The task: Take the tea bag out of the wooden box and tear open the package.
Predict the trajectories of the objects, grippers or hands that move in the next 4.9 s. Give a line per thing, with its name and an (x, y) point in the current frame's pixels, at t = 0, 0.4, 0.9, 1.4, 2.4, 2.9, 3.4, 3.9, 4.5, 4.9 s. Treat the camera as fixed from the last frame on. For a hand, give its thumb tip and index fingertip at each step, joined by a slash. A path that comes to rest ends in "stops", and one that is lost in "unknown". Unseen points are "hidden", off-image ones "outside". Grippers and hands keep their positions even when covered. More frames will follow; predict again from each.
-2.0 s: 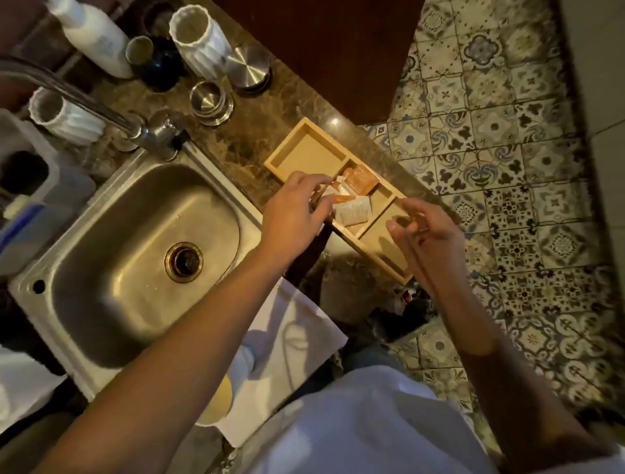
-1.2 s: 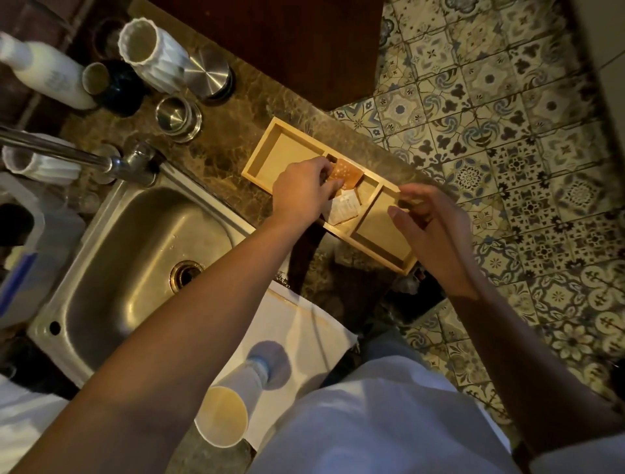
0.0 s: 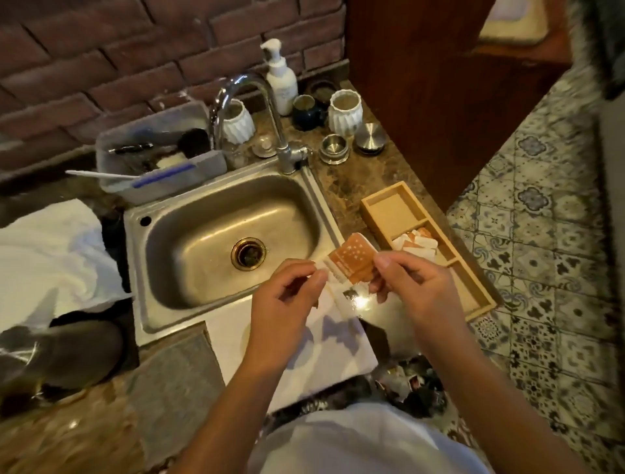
orange and white tea packet: (353, 259) (269, 330) (234, 367) (213, 359) (203, 386) (211, 387) (216, 386) (225, 392) (215, 401) (217, 408)
left hand: (320, 275)/(326, 275) (259, 315)/(265, 312) (233, 343)/(240, 338) (202, 341)/(209, 341) (196, 362)/(208, 361) (210, 367)/(226, 365) (216, 355)/(230, 350) (234, 358)/(241, 369) (218, 373)/(233, 382) (226, 375)/(230, 395)
right hand: (381, 262)/(368, 262) (293, 323)/(283, 300) (241, 353)/(248, 336) (229, 357)/(228, 350) (209, 383)/(226, 384) (208, 403)/(223, 387) (218, 379)/(224, 397) (225, 375)/(239, 373) (223, 386)/(234, 394) (232, 386)/(235, 391)

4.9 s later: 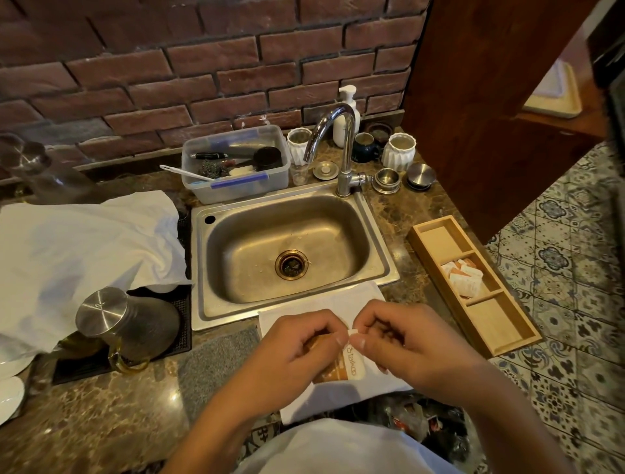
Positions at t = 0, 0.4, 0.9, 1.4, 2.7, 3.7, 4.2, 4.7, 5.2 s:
orange and white tea packet: (338, 360) (338, 365) (346, 368) (346, 362) (336, 341) (340, 344) (341, 344) (342, 351) (343, 350)
left hand: (343, 334)/(350, 350) (347, 336)/(356, 350) (355, 337)/(363, 355) (351, 327)/(360, 349) (342, 314)/(349, 333) (347, 316)/(348, 336) (353, 317)/(357, 338) (354, 328)/(353, 350) (361, 329)/(354, 354)
right hand: (354, 342)/(355, 346) (356, 342)/(351, 350) (361, 345)/(355, 350) (366, 341)/(358, 344) (355, 327)/(352, 323) (357, 324)/(352, 320) (369, 329)/(358, 320) (360, 337)/(358, 342) (366, 340)/(365, 342)

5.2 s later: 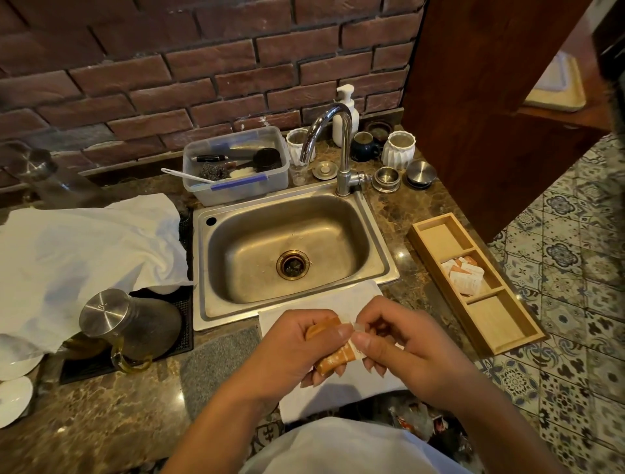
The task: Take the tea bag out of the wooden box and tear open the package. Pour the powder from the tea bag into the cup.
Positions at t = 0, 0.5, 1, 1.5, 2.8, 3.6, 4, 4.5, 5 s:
orange and white tea packet: (333, 348) (330, 338) (328, 339) (329, 334) (333, 326) (328, 329) (320, 340) (344, 325) (370, 303)
small white packet strip: hidden hidden hidden hidden (363, 303) (384, 311) (391, 349) (424, 319) (426, 313)
left hand: (350, 326)/(344, 352) (342, 318)/(342, 345) (347, 333)/(346, 350) (343, 324)/(340, 341) (348, 314)/(357, 325) (336, 317)/(345, 332) (319, 335)/(329, 346) (339, 326)/(351, 330) (368, 302)/(377, 305)
right hand: (355, 337)/(354, 340) (353, 326)/(350, 332) (355, 331)/(352, 342) (348, 317)/(345, 326) (362, 307)/(353, 320) (380, 323)/(380, 322) (393, 364)/(383, 361) (428, 324)/(425, 332) (431, 321)/(430, 329)

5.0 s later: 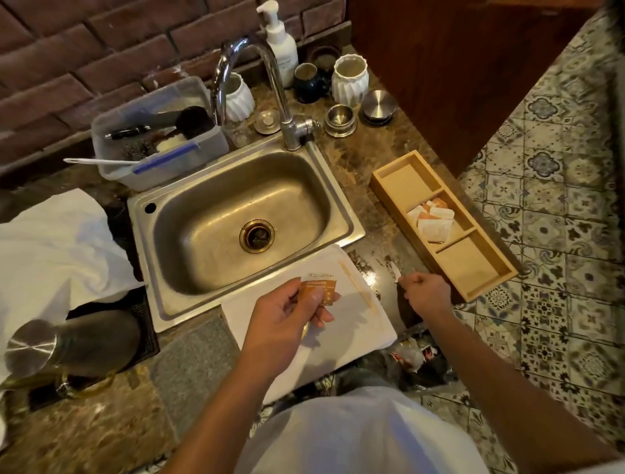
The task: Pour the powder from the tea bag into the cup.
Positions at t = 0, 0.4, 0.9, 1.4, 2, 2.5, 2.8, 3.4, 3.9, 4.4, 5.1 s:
orange and white tea packet: (317, 290) (328, 283) (307, 283) (284, 297) (278, 314) (285, 320) (289, 333) (290, 342) stops
left hand: (314, 291)/(326, 290) (325, 284)/(336, 282) (308, 282)/(310, 273) (283, 300)/(289, 297) (273, 316)/(282, 319) (276, 327)/(287, 342) (281, 337)/(288, 360) (283, 344)/(290, 371) stops
right hand: (402, 277)/(401, 286) (401, 268)/(404, 288) (342, 273)/(331, 275) (303, 293)/(298, 296) (287, 312)/(294, 324) (296, 317)/(303, 332) (297, 328)/(304, 344) (299, 334)/(308, 354) stops

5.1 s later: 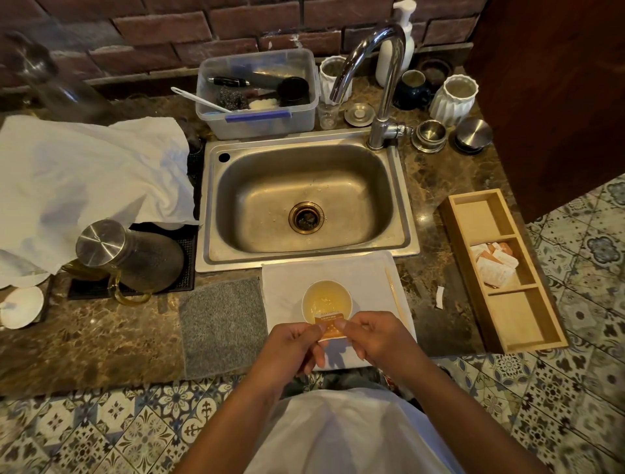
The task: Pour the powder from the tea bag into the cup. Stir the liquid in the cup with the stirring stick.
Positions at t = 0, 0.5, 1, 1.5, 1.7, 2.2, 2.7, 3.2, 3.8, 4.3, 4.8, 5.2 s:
orange and white tea packet: (330, 325) (332, 322) (330, 321) (331, 325) (331, 323) (333, 332) (334, 322) (377, 305) (437, 307) (432, 303) (432, 300) (436, 296)
left hand: (323, 320)/(327, 347) (326, 319)/(325, 347) (325, 316)/(324, 345) (320, 316)/(323, 349) (324, 323)/(325, 350) (325, 327)/(332, 348) (325, 320)/(330, 347) (371, 306)/(377, 312) (431, 307)/(433, 316) (432, 301)/(430, 311) (432, 294)/(424, 294) (395, 302)/(397, 296)
right hand: (339, 318)/(348, 343) (341, 312)/(350, 342) (338, 315)/(351, 344) (339, 321)/(345, 347) (338, 318)/(345, 347) (340, 318)/(342, 344) (342, 313)/(344, 333) (392, 312)/(390, 321) (451, 321)/(446, 330) (443, 310)/(442, 323) (445, 304)/(446, 315) (410, 296)/(417, 307)

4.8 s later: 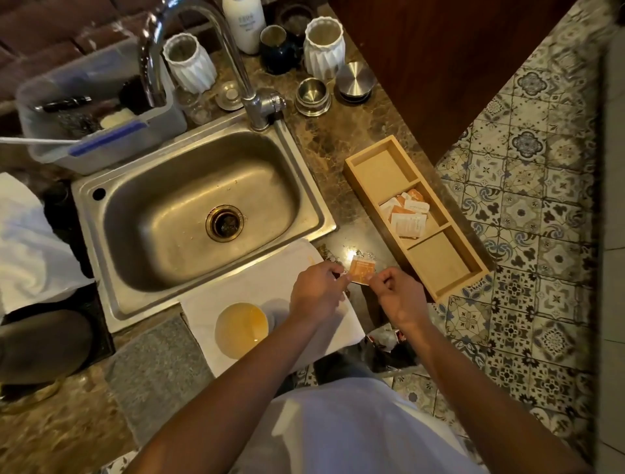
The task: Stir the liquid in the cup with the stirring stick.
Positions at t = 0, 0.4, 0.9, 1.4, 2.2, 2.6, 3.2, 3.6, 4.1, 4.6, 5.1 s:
wooden stirring stick: (315, 278) (315, 278) (315, 278) (315, 278) (319, 280) (313, 282) (279, 262) (261, 276) (226, 321) (242, 327) (243, 332)
left hand: (351, 272)/(346, 272) (302, 306)/(303, 298) (248, 337)/(249, 328) (205, 338)/(198, 331) (216, 335)/(216, 353) (216, 335)/(218, 353) stops
right hand: (370, 274)/(375, 283) (332, 281)/(342, 289) (304, 293)/(318, 297) (310, 296)/(321, 288) (326, 294)/(334, 292) (327, 295)/(331, 300) (296, 281)/(282, 276) (266, 293)/(254, 268) (245, 300)/(234, 302) (256, 312)/(257, 313) (247, 325)/(247, 318)

